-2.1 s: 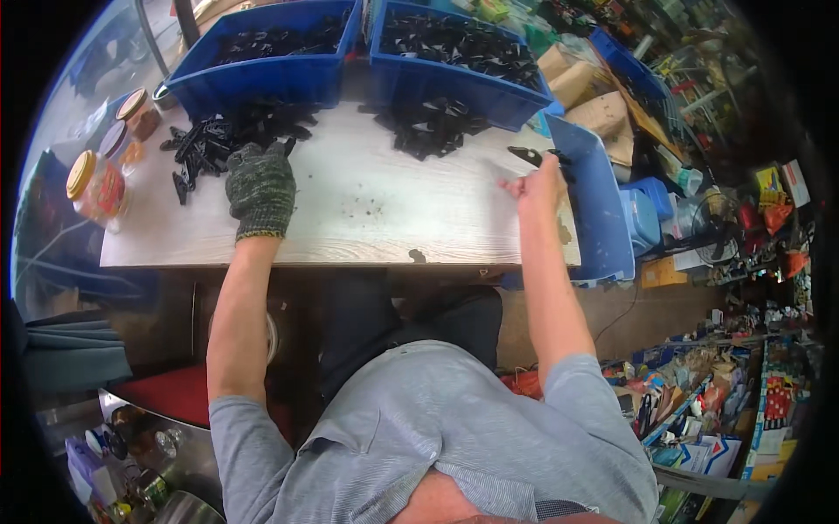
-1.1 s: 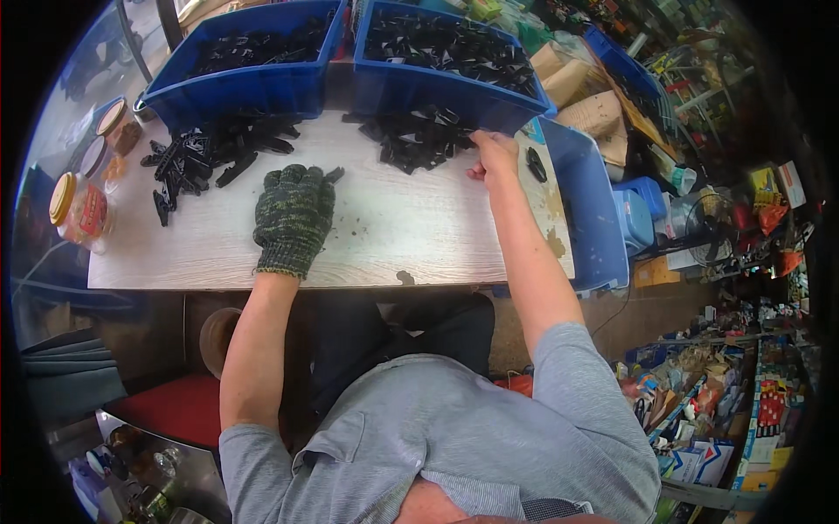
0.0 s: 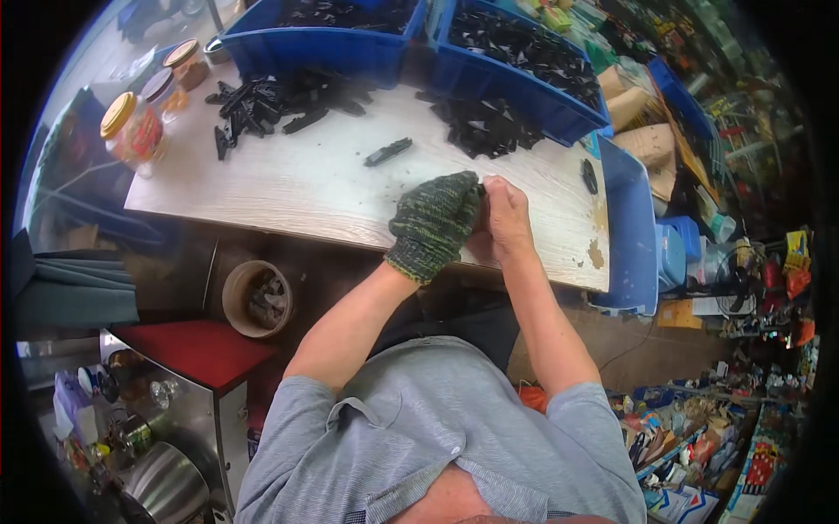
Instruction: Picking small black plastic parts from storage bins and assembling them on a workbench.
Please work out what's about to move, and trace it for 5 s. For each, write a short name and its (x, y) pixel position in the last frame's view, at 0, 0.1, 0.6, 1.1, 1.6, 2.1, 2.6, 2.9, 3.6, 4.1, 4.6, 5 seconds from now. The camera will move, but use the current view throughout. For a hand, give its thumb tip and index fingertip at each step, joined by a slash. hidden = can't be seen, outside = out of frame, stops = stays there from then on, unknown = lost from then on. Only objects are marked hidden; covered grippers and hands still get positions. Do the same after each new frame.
long black plastic clip body: (388, 152) (388, 152) (460, 191) (473, 194) (485, 198) (564, 176) hidden hidden hidden hidden hidden hidden
small black plastic clip lever: (481, 190) (474, 189) (483, 183) (482, 187) (488, 193) (572, 176) hidden hidden hidden hidden hidden hidden
small black plastic clip lever: hidden hidden hidden hidden hidden hidden (472, 154) (495, 165) (483, 185) stops
long black plastic clip body: hidden hidden hidden hidden hidden hidden hidden hidden hidden (348, 145) (367, 159) (464, 197)
left hand: (471, 201)/(469, 185) (437, 172)/(433, 156) (442, 195)/(441, 183) (450, 194)/(455, 184) (472, 189)/(471, 170) (444, 131)/(433, 129) (461, 157)/(454, 155) (487, 177)/(479, 163) (325, 135)/(301, 122) (351, 166)/(347, 151) (361, 175)/(355, 166) (446, 196)/(450, 186)
right hand: (484, 178)/(478, 195) (485, 176)/(477, 193) (498, 176)/(488, 192) (497, 179)/(486, 198) (500, 184)/(493, 201) (585, 176)/(570, 187) (526, 167)/(512, 172) (498, 168)/(488, 179) (494, 175)/(481, 194) stops

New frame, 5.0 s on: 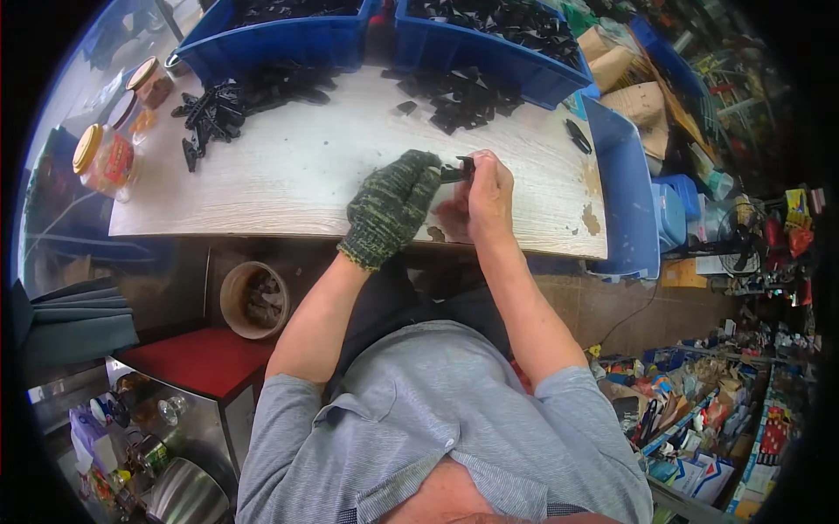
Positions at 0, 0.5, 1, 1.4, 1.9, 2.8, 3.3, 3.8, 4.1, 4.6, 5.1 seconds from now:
small black plastic clip lever: (467, 162) (468, 168) (473, 163) (477, 159) (484, 162) (470, 171) (465, 177) (524, 152) hidden hidden hidden
long black plastic clip body: (450, 174) (458, 175) (463, 168) (466, 162) (470, 164) (469, 176) (461, 183) (513, 151) hidden hidden hidden
left hand: (430, 175)/(433, 164) (435, 170)/(435, 148) (463, 178)/(463, 154) (449, 170)/(447, 152) (450, 172)/(452, 157) (459, 177)/(459, 163) (450, 182)/(454, 173) (395, 111)/(398, 103) (400, 114)/(396, 113) (399, 116)/(392, 108) (413, 116)/(411, 107)
right hand: (482, 153)/(464, 170) (482, 156)/(472, 178) (488, 160)/(482, 182) (484, 161)/(473, 169) (478, 167)/(466, 155) (478, 169)/(473, 177) (476, 172)/(470, 183) (535, 147)/(527, 159) (606, 151)/(597, 154) (569, 125)/(566, 132) (562, 132)/(554, 139)

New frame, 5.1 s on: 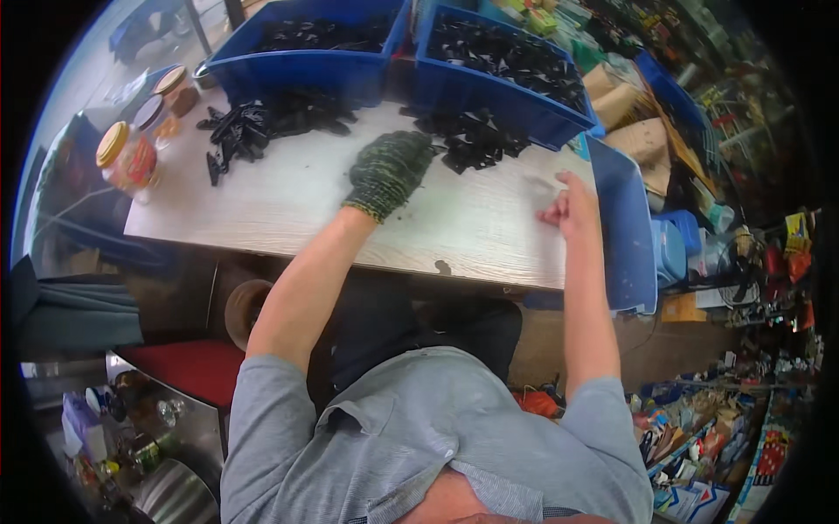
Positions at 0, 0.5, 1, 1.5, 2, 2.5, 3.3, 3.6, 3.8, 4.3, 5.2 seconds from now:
small black plastic clip lever: (434, 149) (472, 204) (465, 200) (463, 201) (461, 202) (462, 203) (462, 202) (464, 202) (464, 201) (470, 200) (471, 209)
long black plastic clip body: hidden hidden hidden hidden hidden hidden hidden (373, 173) (378, 174) (417, 193) (467, 215)
left hand: (425, 153)/(424, 144) (455, 207)/(458, 192) (349, 143)/(356, 124) (376, 142)/(377, 130) (351, 135)/(346, 124) (339, 145)/(334, 133) (350, 151)/(351, 136) (353, 178)/(362, 158) (361, 161)/(357, 151) (400, 207)/(397, 194) (451, 206)/(453, 190)
right hand: (564, 172)/(556, 179) (469, 185)/(463, 206) (474, 187)/(464, 206) (473, 189)/(460, 206) (472, 190)/(460, 206) (472, 191)/(461, 205) (473, 191)/(460, 204) (472, 190)/(464, 206) (474, 189)/(466, 206) (483, 190)/(466, 202) (484, 193)/(474, 208)

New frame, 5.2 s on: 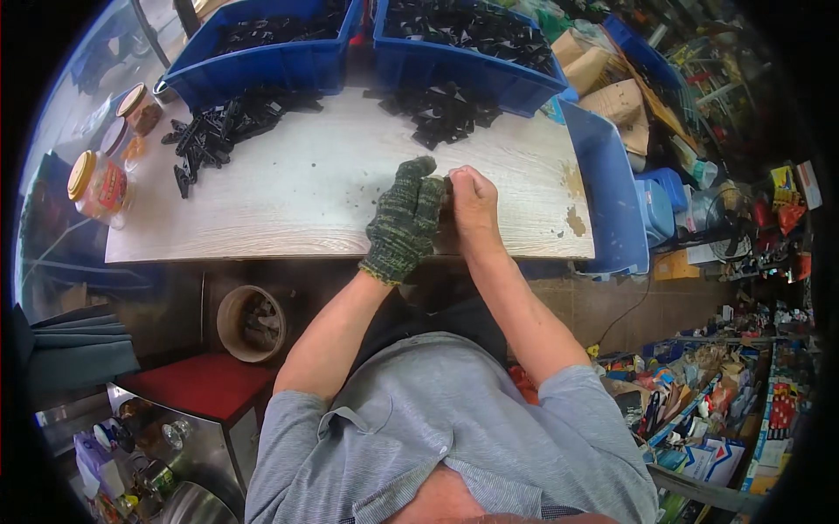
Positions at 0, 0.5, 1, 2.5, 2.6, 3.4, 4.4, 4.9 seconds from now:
small black plastic clip lever: hidden hidden (419, 139) (419, 160) (420, 160) (446, 157) (475, 156) hidden
long black plastic clip body: hidden hidden hidden hidden hidden (418, 170) (464, 157) hidden
left hand: (426, 184)/(427, 167) (398, 178)/(398, 163) (400, 181)/(396, 166) (304, 104)/(301, 86) (305, 107)/(303, 92) (397, 172)/(397, 158) (365, 135)/(356, 116) (326, 132)/(325, 117)
right hand: (459, 166)/(451, 183) (512, 138)/(507, 147) (418, 144)/(432, 140) (422, 144)/(421, 165) (423, 144)/(422, 165) (459, 145)/(437, 158) (493, 147)/(480, 162) (509, 137)/(511, 139)

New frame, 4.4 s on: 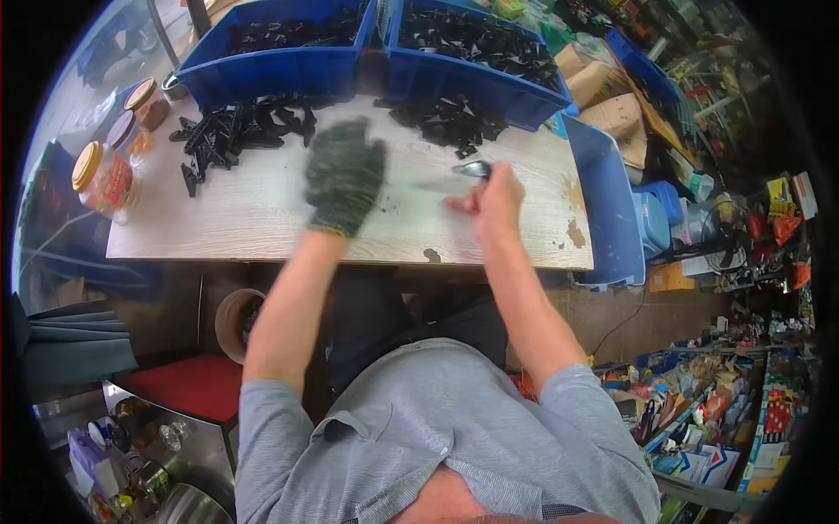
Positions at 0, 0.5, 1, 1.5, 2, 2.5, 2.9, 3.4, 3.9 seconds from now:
long black plastic clip body: hidden hidden hidden (341, 139) (341, 139) (341, 139) (341, 139) (375, 143) (439, 189)
small black plastic clip lever: hidden hidden hidden (461, 149) (469, 150) (444, 176) (432, 177) (449, 177) (449, 177)
left hand: (376, 143)/(368, 123) (336, 138)/(336, 123) (364, 137)/(358, 120) (405, 174)/(405, 161) (408, 172)/(406, 152) (433, 182)/(434, 163) (418, 166)/(414, 151) (362, 156)/(356, 142) (423, 195)/(419, 175)
right hand: (499, 160)/(486, 174) (514, 151)/(515, 153) (468, 160)/(472, 159) (464, 155)/(473, 156) (472, 153)/(477, 162) (447, 174)/(446, 189) (433, 171)/(428, 185) (458, 162)/(448, 182) (465, 162)/(451, 182)

